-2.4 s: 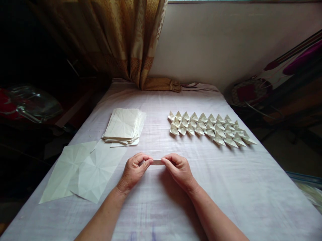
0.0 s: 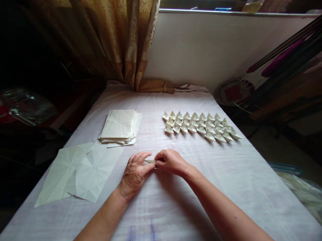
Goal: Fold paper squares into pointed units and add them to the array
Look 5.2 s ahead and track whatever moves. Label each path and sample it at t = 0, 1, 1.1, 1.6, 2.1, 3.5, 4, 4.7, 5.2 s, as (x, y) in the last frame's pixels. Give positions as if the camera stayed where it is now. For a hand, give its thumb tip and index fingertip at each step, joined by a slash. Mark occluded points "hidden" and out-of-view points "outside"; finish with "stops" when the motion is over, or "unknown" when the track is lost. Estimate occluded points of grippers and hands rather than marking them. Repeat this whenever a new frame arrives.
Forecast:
folded pointed paper unit: (151, 162) (155, 162) (154, 162) (189, 139) (202, 138) (200, 136) stops
left hand: (151, 167)/(154, 168) (147, 166)/(152, 164) (145, 165)/(150, 162) (143, 161)/(145, 150) (144, 161)/(148, 154) (145, 161)/(149, 156) stops
right hand: (157, 163)/(156, 167) (161, 164)/(159, 161) (162, 168)/(160, 166) (194, 147)/(192, 146) (205, 142)/(204, 141) (205, 143)/(206, 143) (203, 141)/(202, 140) (203, 140)/(203, 139) (196, 134)/(196, 130)

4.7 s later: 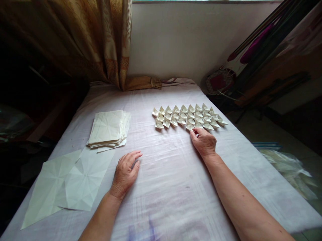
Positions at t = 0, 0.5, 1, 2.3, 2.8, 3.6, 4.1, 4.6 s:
left hand: (138, 160)/(142, 155) (138, 161)/(142, 156) (138, 161)/(142, 156) (138, 161)/(142, 156) (138, 161)/(142, 156) (139, 161)/(142, 156) (139, 161)/(142, 156) (131, 158)/(136, 153)
right hand: (193, 132)/(193, 130) (186, 126)/(185, 123) (184, 124)/(184, 122) (194, 133)/(194, 128) (192, 131)/(192, 130) (198, 132)/(198, 132) (197, 136)/(197, 139) (173, 134)/(173, 139)

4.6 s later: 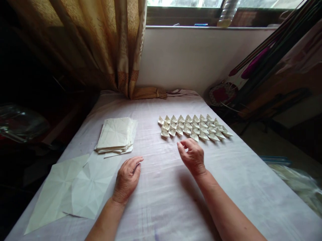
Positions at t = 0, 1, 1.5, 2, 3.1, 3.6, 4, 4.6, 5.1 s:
creased white paper square: (114, 133) (114, 133) (115, 132) (115, 134) (157, 161) (159, 169) (160, 166) stops
left hand: (137, 164)/(143, 160) (123, 145)/(119, 139) (123, 146)/(121, 139) (116, 144)/(118, 141) (141, 176)/(148, 174) (145, 172)/(145, 158) (166, 183)/(168, 170) (167, 185)/(166, 168) (166, 184)/(166, 168)
right hand: (180, 143)/(180, 147) (152, 153)/(153, 158) (152, 153)/(152, 158) (152, 154)/(152, 158) (171, 171)/(166, 174) (171, 165)/(172, 171) (170, 164)/(171, 170) stops

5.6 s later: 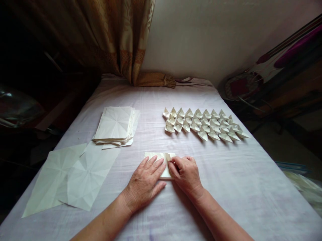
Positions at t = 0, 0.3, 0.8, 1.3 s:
right hand: (171, 161)/(172, 168) (173, 160)/(173, 165) (174, 161)/(173, 158) (174, 161)/(173, 162)

